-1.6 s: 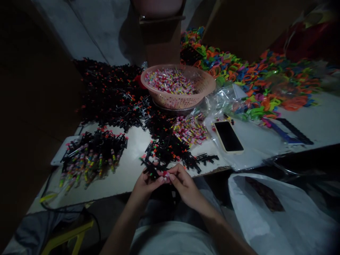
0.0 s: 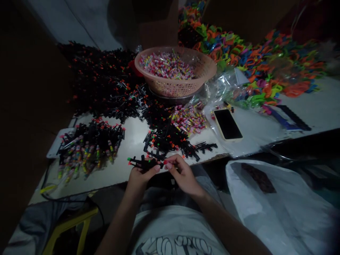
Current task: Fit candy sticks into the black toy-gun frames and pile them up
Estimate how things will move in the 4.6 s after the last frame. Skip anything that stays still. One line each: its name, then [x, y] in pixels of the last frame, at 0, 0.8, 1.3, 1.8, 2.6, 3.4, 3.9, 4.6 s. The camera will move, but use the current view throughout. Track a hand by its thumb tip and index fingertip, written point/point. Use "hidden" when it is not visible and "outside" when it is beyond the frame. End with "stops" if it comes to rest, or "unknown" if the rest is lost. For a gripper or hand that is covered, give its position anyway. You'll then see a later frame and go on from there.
black toy-gun frame: hidden hidden hidden [157, 157] [154, 164] [148, 160] [144, 163] [146, 160]
candy stick: hidden hidden hidden hidden [179, 152] [172, 162] [167, 165] [165, 162]
right hand: [168, 164]/[167, 163] [166, 169]/[164, 169] [164, 171]/[165, 174] [186, 149]/[185, 147] [179, 153]/[181, 147] [172, 159]/[169, 157] [170, 163]/[167, 163] [167, 164]/[165, 166]

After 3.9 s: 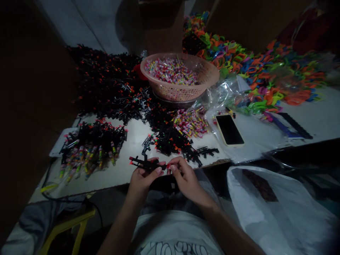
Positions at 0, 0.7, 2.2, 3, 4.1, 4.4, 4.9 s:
black toy-gun frame: [147, 165] [149, 162] [84, 137] hidden hidden hidden hidden
black toy-gun frame: [148, 143] [148, 143] [148, 143] [135, 148] [144, 155] [147, 158] [131, 146]
candy stick: hidden hidden hidden [187, 134] [165, 161] [163, 165] [147, 161]
left hand: [161, 168]/[156, 159] [162, 166]/[160, 161] [96, 139]/[89, 132] [144, 152]/[141, 151] [162, 161]/[156, 153] [162, 161]/[163, 157] [147, 153]/[145, 150]
right hand: [172, 166]/[169, 166] [169, 167]/[167, 169] [183, 134]/[183, 132] [189, 136]/[189, 135] [171, 166]/[165, 165] [166, 167]/[164, 165] [167, 154]/[170, 144]

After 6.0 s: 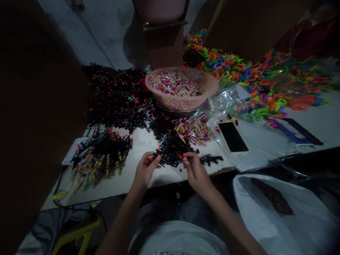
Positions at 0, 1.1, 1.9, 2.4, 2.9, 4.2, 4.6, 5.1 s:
black toy-gun frame: [159, 155] [156, 164] [156, 167] [134, 155] hidden hidden hidden hidden
black toy-gun frame: hidden hidden hidden hidden hidden [134, 163] [138, 171] [81, 173]
candy stick: [185, 159] [174, 174] [172, 172] [154, 165] hidden hidden hidden hidden
left hand: [160, 157]/[156, 156] [169, 173]/[164, 165] [169, 168]/[168, 164] [144, 156]/[142, 153] unknown
right hand: [187, 163]/[184, 157] [177, 175]/[174, 175] [173, 175]/[173, 174] [177, 159]/[179, 156] [200, 148]/[200, 146] [171, 169]/[167, 162] [166, 179]/[165, 168] [164, 180]/[164, 171]

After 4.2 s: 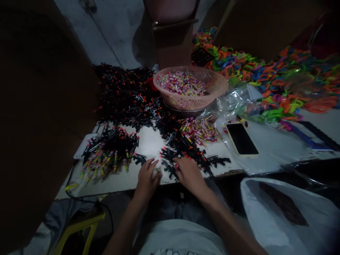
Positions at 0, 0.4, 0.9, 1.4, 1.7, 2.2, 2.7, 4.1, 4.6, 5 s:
black toy-gun frame: [141, 159] [144, 168] [92, 166] hidden hidden hidden hidden hidden hidden hidden
black toy-gun frame: [170, 169] [170, 169] [170, 169] [170, 169] [169, 172] [168, 180] [181, 180] [158, 168] [158, 170] [160, 172]
candy stick: hidden hidden hidden hidden hidden [181, 177] [191, 165] [178, 176] stops
left hand: [161, 172]/[160, 162] [158, 187]/[159, 176] [106, 163]/[104, 161] unknown
right hand: [177, 167]/[173, 160] [171, 176]/[170, 166] [170, 178]/[169, 169] [172, 188]/[171, 170] [182, 183]/[171, 172] [175, 183]/[171, 178] [182, 165]/[182, 166] [175, 178]/[177, 177] [175, 177]/[172, 176] [175, 179]/[174, 179]

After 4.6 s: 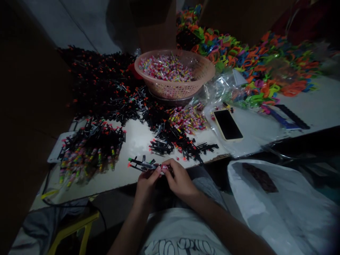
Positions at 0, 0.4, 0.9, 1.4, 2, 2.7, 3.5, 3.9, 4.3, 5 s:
black toy-gun frame: [144, 166] [147, 168] [113, 144] [98, 139] hidden hidden hidden hidden hidden hidden
black toy-gun frame: hidden hidden hidden [160, 148] [162, 152] [158, 158] [149, 159] [148, 161] [150, 160] [149, 163]
candy stick: [164, 169] [167, 170] [130, 161] hidden hidden hidden hidden hidden hidden hidden
candy stick: hidden hidden hidden hidden [199, 136] [171, 155] [172, 156] [172, 157] [175, 159] [171, 163]
left hand: [160, 167]/[158, 165] [161, 165]/[162, 164] [126, 149]/[124, 152] [108, 141]/[101, 136] [154, 152]/[151, 150] [164, 158]/[161, 155] [162, 160]/[157, 155] [161, 161]/[155, 158] [165, 161]/[158, 158] [162, 165]/[156, 161]
right hand: [165, 169]/[162, 169] [165, 172]/[164, 171] [173, 160]/[173, 152] [195, 137]/[192, 133] [196, 136]/[200, 139] [171, 156]/[168, 154] [175, 159]/[170, 155] [175, 159]/[168, 157] [179, 160]/[171, 159] [174, 164]/[167, 164]

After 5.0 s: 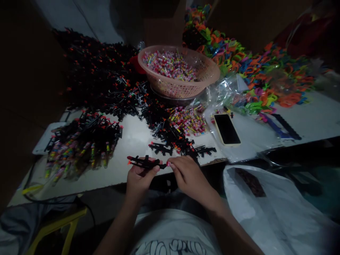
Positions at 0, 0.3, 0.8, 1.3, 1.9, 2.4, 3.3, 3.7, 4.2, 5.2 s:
black toy-gun frame: [146, 163] [147, 167] [142, 168] [150, 167] [138, 155] hidden hidden hidden hidden hidden
black toy-gun frame: [161, 149] [161, 149] [161, 149] [161, 149] [161, 149] [161, 149] [155, 149] [154, 153] [144, 153] [144, 156]
candy stick: [169, 164] [170, 167] [170, 170] [170, 169] [158, 167] hidden hidden hidden hidden hidden
candy stick: hidden hidden hidden hidden hidden [200, 133] [158, 159] [168, 156] [161, 161] [164, 164]
left hand: [160, 166]/[154, 161] [161, 168]/[155, 163] [160, 169]/[152, 165] [164, 168]/[158, 165] [147, 157]/[142, 152] unknown
right hand: [172, 166]/[165, 165] [173, 169]/[165, 167] [173, 173]/[164, 170] [167, 176]/[167, 168] [171, 161]/[172, 156] [198, 136]/[198, 132] [156, 159]/[160, 157] [161, 156]/[160, 158] [166, 161]/[163, 159] [167, 163]/[164, 168]

